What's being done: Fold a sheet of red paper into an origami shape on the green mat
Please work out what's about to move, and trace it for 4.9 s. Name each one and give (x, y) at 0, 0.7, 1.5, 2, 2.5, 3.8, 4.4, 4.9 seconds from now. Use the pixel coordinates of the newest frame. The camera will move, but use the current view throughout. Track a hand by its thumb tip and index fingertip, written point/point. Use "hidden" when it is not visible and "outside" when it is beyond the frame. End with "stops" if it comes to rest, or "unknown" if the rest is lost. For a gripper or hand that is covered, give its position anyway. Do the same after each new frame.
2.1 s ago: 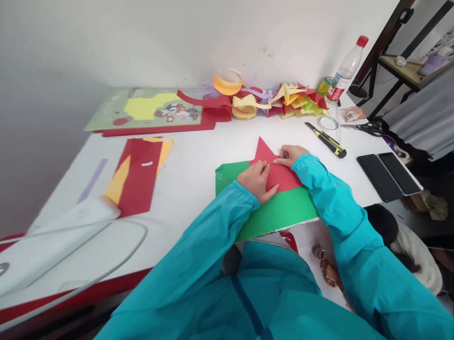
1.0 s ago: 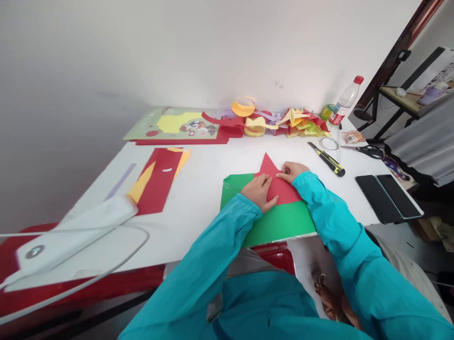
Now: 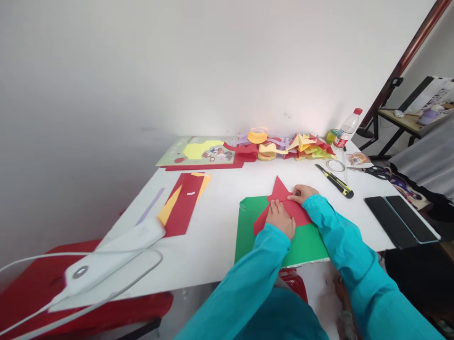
red origami paper: (284, 205) (284, 202) (284, 203) (285, 203) (284, 203) (285, 210) (283, 211) (275, 202)
left hand: (291, 217)/(282, 203) (299, 212)/(285, 197) (299, 211)/(285, 201) (290, 212)/(281, 201) (291, 212)/(281, 200) (276, 206)/(273, 210) (274, 204)/(269, 197) (277, 194)/(270, 189)
right hand: (287, 197)/(294, 197) (290, 191)/(294, 196) (288, 198)/(293, 197) (286, 198)/(294, 197) (283, 198)/(293, 198) (290, 200)/(294, 194) (289, 200)/(288, 190) (273, 195)/(274, 191)

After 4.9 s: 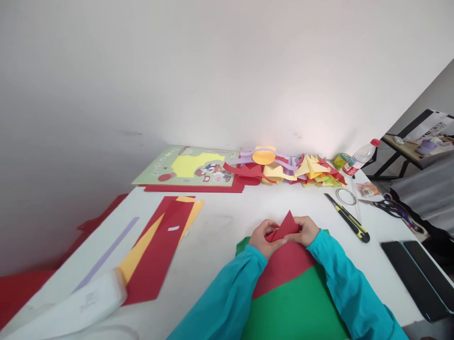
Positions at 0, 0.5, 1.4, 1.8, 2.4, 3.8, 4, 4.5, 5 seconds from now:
red origami paper: (285, 252) (288, 256) (289, 258) (292, 252) (293, 249) (292, 257) (292, 258) (295, 255) (295, 251)
right hand: (285, 243)/(283, 234) (290, 249)/(284, 230) (290, 249)/(284, 225) (296, 242)/(288, 225) (296, 243)/(289, 224) (293, 249)/(283, 229) (295, 249)/(284, 229) (299, 247)/(289, 225) (298, 243)/(290, 224)

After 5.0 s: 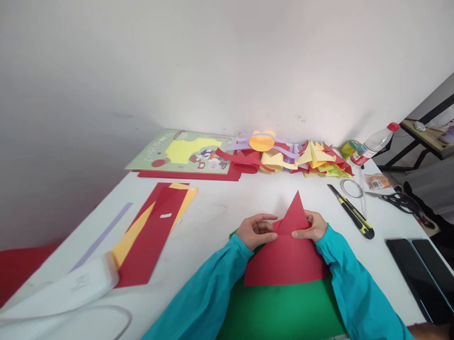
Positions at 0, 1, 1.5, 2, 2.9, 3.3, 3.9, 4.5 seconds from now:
red origami paper: (289, 246) (280, 251) (278, 251) (282, 241) (283, 246) (284, 246) (289, 235) (289, 230)
left hand: (279, 236)/(277, 220) (282, 238)/(278, 229) (284, 238)/(284, 226) (287, 230)/(286, 220) (290, 233)/(289, 221) (290, 234)/(290, 220) (285, 223)/(282, 216) (284, 219)/(280, 220)
right hand: (293, 237)/(286, 216) (285, 239)/(280, 215) (287, 239)/(280, 216) (296, 228)/(289, 208) (289, 233)/(284, 208) (289, 237)/(283, 209) (298, 222)/(295, 204) (298, 218)/(304, 221)

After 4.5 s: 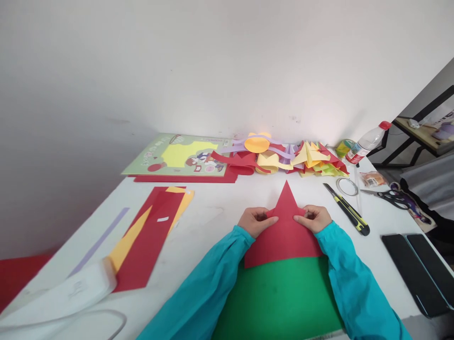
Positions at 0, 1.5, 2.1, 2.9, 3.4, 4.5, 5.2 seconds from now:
red origami paper: (285, 230) (292, 242) (293, 251) (294, 257) stops
left hand: (279, 219)/(276, 220) (286, 225)/(285, 226) (280, 216)/(279, 223) (272, 209)/(269, 211) (270, 208)/(269, 211) (264, 203)/(271, 204) (269, 206)/(270, 209)
right hand: (294, 217)/(300, 220) (289, 224)/(291, 230) (286, 231)/(294, 239) stops

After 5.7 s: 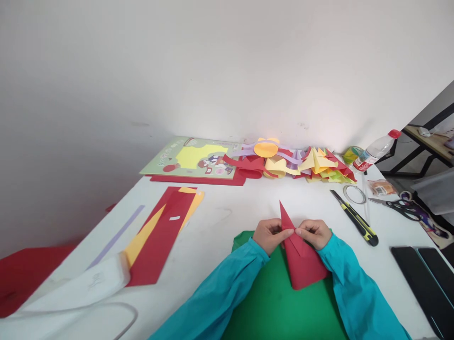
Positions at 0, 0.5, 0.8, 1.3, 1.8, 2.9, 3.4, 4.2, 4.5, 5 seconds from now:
red origami paper: (300, 253) (300, 252) (300, 250) (299, 247) (300, 247) (300, 252) (298, 253) (301, 251) (299, 250) (302, 240)
left hand: (295, 232)/(293, 233) (295, 234)/(294, 233) (295, 235)/(294, 232) (292, 235)/(295, 227) (292, 234)/(294, 227) (290, 230)/(292, 232) (291, 231)/(293, 229) (296, 232)/(296, 233) (298, 234)/(298, 234) (303, 241)/(305, 244)
right hand: (295, 230)/(298, 239) (296, 229)/(297, 236) (302, 220)/(301, 237) (296, 235)/(297, 232) (299, 232)/(297, 232) (295, 238)/(295, 237) (294, 237)/(293, 236) (298, 226)/(300, 233) (297, 225)/(298, 233) (304, 217)/(304, 222)

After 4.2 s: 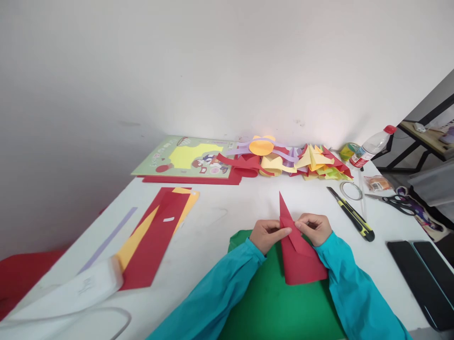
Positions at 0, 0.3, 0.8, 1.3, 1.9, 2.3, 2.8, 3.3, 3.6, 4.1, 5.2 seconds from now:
red origami paper: (297, 248) (296, 248) (299, 238) (304, 234) (301, 241) (287, 233) (281, 221) (283, 224) (285, 220) (283, 216) (290, 212)
left hand: (292, 230)/(292, 231) (294, 232)/(294, 232) (299, 238)/(301, 241) (300, 240)/(295, 256) (297, 236)/(296, 234) (282, 223)/(279, 218) (273, 216)/(269, 210) (276, 218)/(271, 218) (276, 216)/(269, 217) (275, 212)/(268, 214) unknown
right hand: (294, 223)/(296, 231) (293, 223)/(294, 230) (301, 215)/(300, 219) (306, 208)/(306, 214) (301, 213)/(303, 221) (311, 215)/(298, 222) (303, 219)/(302, 220) (306, 213)/(304, 218) (306, 215)/(303, 209) (303, 218)/(297, 213) (282, 224)/(284, 224)

